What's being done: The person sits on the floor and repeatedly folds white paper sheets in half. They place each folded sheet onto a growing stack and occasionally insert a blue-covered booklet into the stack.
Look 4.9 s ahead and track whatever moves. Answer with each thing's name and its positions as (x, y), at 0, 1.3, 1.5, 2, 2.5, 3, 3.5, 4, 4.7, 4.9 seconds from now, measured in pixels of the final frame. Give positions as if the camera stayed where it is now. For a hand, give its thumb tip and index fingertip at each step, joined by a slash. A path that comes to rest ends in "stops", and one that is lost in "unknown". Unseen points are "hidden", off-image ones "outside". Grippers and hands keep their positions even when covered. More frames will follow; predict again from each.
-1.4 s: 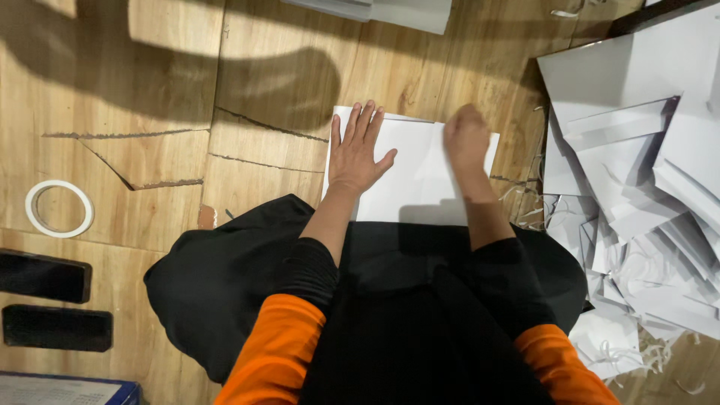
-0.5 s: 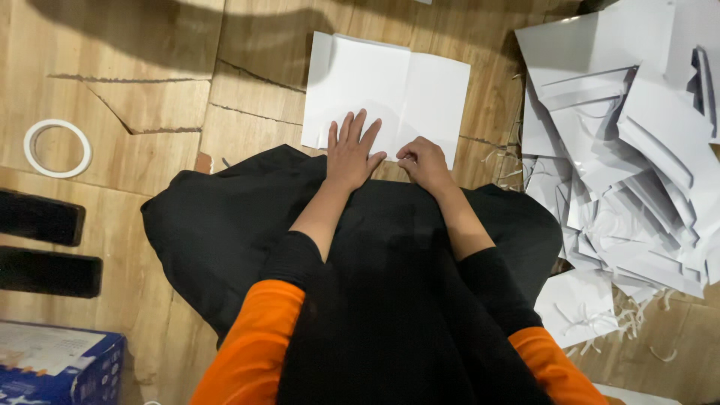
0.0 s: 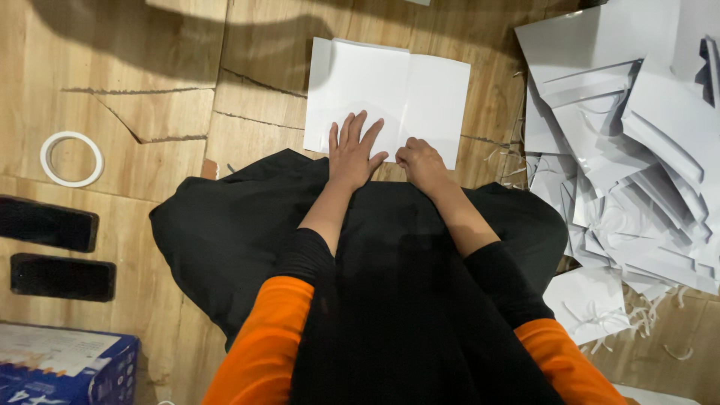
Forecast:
white paper envelope sheet: (387, 102) (393, 97) (414, 86) (458, 51) (403, 110) (407, 83) (401, 84) (393, 94) (399, 98) (401, 97)
left hand: (389, 152)/(381, 121) (396, 155)/(386, 156) (396, 117)/(391, 123) (365, 82)/(363, 72) (345, 124)/(349, 123) (355, 125)/(346, 124) (352, 127)/(342, 126) (352, 142)/(340, 139) (354, 143)/(348, 89) (356, 144)/(344, 81)
right hand: (400, 163)/(401, 163) (604, 157)/(608, 154) (548, 133)/(608, 118) (508, 105)/(513, 106) (452, 134)/(450, 128) (442, 132)/(455, 134) (405, 131)/(462, 106) (420, 144)/(439, 101) (341, 115)/(367, 68) (349, 96)/(378, 60)

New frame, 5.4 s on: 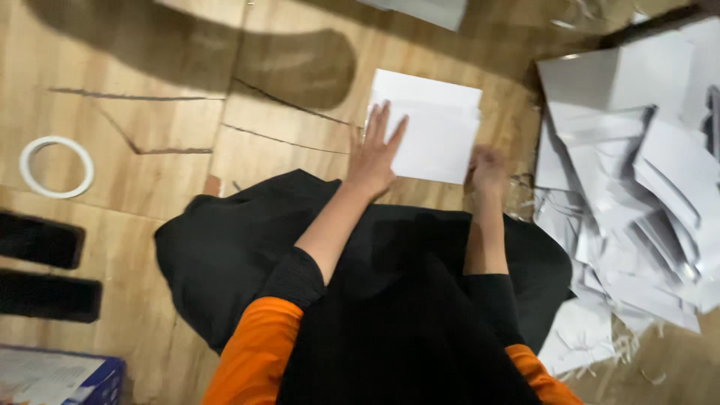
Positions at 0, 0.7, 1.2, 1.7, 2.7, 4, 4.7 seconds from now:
white paper envelope sheet: (425, 127) (391, 122) (392, 125) (392, 124) (651, 159) (629, 177) (629, 177)
left hand: (397, 173)/(406, 117) (444, 189)/(446, 162) (442, 184)/(439, 162) (430, 182)/(432, 161) (365, 41)/(366, 21) outside outside
right hand: (480, 156)/(477, 153) (451, 152)/(476, 146) (448, 155)/(473, 145) (439, 187)/(472, 139) (579, 141)/(550, 158) (465, 131)/(458, 128) (456, 136)/(453, 129)

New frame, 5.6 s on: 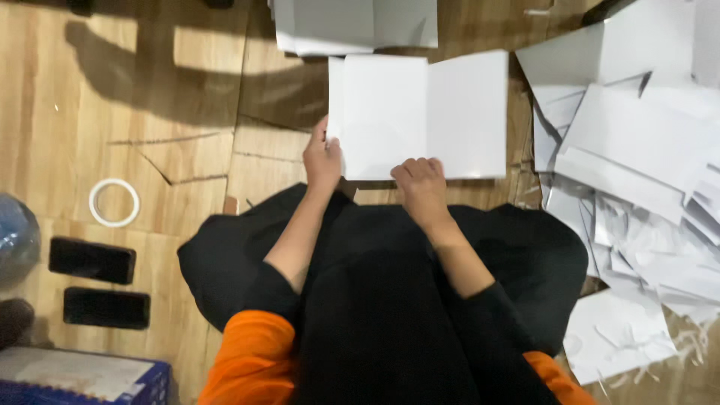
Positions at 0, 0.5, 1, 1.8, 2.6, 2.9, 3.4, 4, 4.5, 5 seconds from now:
white paper envelope sheet: (419, 118) (404, 143) (403, 133) (398, 147) (395, 145) (396, 146) (385, 127) (390, 129) stops
left hand: (333, 142)/(328, 117) (378, 187)/(374, 178) (385, 147)/(376, 93) (399, 140)/(379, 102) (397, 139)/(378, 102) (399, 137)/(378, 100) (397, 141)/(382, 101) (396, 178)/(382, 146) (396, 177)/(384, 146) (398, 192)/(392, 173)
right hand: (398, 176)/(396, 175) (393, 194)/(409, 177) (390, 122)/(403, 76) (429, 103)/(431, 108) (445, 88)/(439, 99) (434, 98)/(434, 94) (555, 119)/(587, 99) (412, 184)/(411, 181) stops

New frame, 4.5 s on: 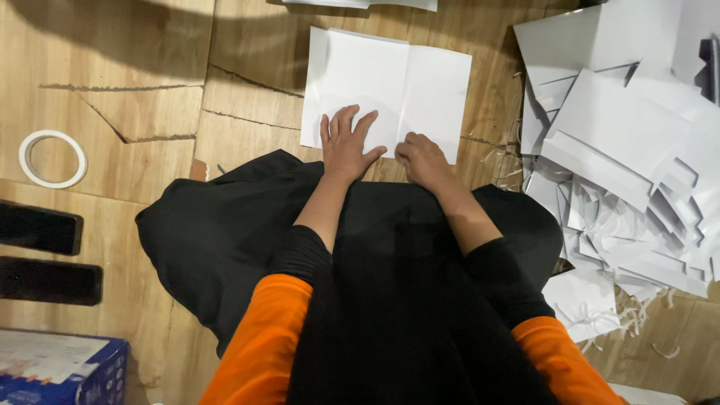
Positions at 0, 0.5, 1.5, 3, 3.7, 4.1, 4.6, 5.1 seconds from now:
white paper envelope sheet: (387, 96) (387, 96) (440, 63) (408, 86) (409, 97) (407, 97) (390, 96) (363, 93)
left hand: (386, 149)/(374, 114) (386, 165)/(381, 145) (365, 60)/(362, 52) (350, 126)/(340, 121) (359, 123)/(367, 78) (354, 125)/(363, 70) (346, 143)/(336, 77) (418, 157)/(408, 116)
right hand: (401, 158)/(401, 159) (404, 158)/(404, 157) (517, 81)/(515, 83) (422, 135)/(487, 117) (348, 119)/(393, 59) (361, 85)/(413, 44) (468, 118)/(465, 119) (421, 132)/(426, 124)

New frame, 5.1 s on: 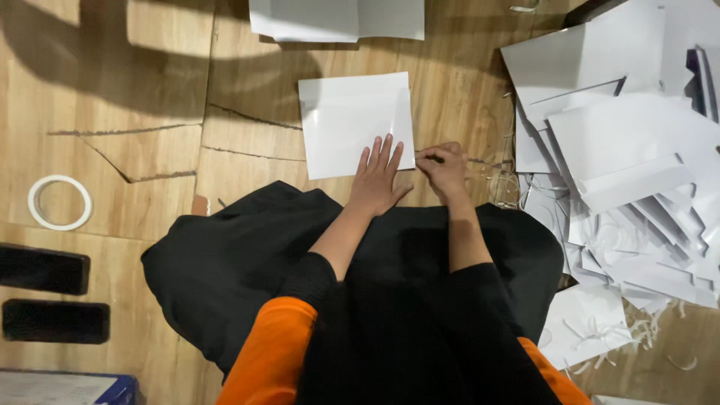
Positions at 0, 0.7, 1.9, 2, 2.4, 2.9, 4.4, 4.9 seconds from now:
white paper envelope sheet: (357, 125) (359, 134) (359, 134) (357, 135) (357, 135) (356, 129) (621, 155) (621, 155)
white paper envelope sheet: (338, 18) (338, 18) (338, 18) (338, 18) (338, 18) (338, 18) outside (399, 126)
left hand: (413, 185)/(401, 146) (412, 202)/(403, 162) (407, 209)/(407, 169) (406, 206)/(406, 169) (404, 198)/(402, 169) (397, 185)/(396, 163) (284, 23)/(284, 17) (363, 175)/(367, 174)
right hand: (416, 158)/(420, 151) (411, 168)/(417, 154) (413, 131)/(434, 120) (413, 116)/(434, 111) (406, 150)/(433, 132) (408, 186)/(436, 147) (441, 141)/(439, 136) (384, 174)/(386, 174)

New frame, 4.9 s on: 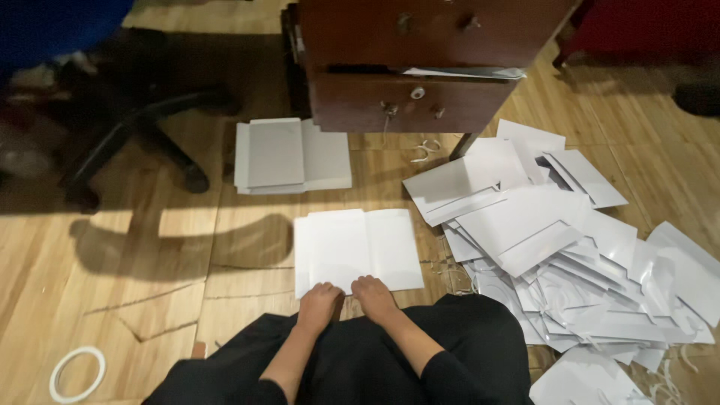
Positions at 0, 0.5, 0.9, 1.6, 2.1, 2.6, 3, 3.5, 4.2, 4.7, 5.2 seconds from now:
white paper envelope sheet: (358, 252) (363, 258) (362, 259) (356, 278) (356, 277) (356, 276) (357, 279) (347, 275) (322, 253) stops
left hand: (337, 295)/(340, 294) (321, 297)/(312, 268) (331, 273)/(319, 246) (346, 267)/(324, 239) (346, 268)/(325, 238) (346, 266)/(325, 238) (345, 268)/(326, 239) (342, 265)/(321, 236) (337, 290)/(321, 269) stops
right hand: (355, 292)/(357, 292) (370, 300)/(379, 270) (358, 242)/(362, 215) (379, 245)/(380, 245) (375, 239)/(378, 243) (377, 239)/(381, 243) (384, 234)/(387, 238) (378, 235)/(379, 235) (354, 294)/(354, 290) (351, 294)/(352, 294) (357, 299)/(354, 289)

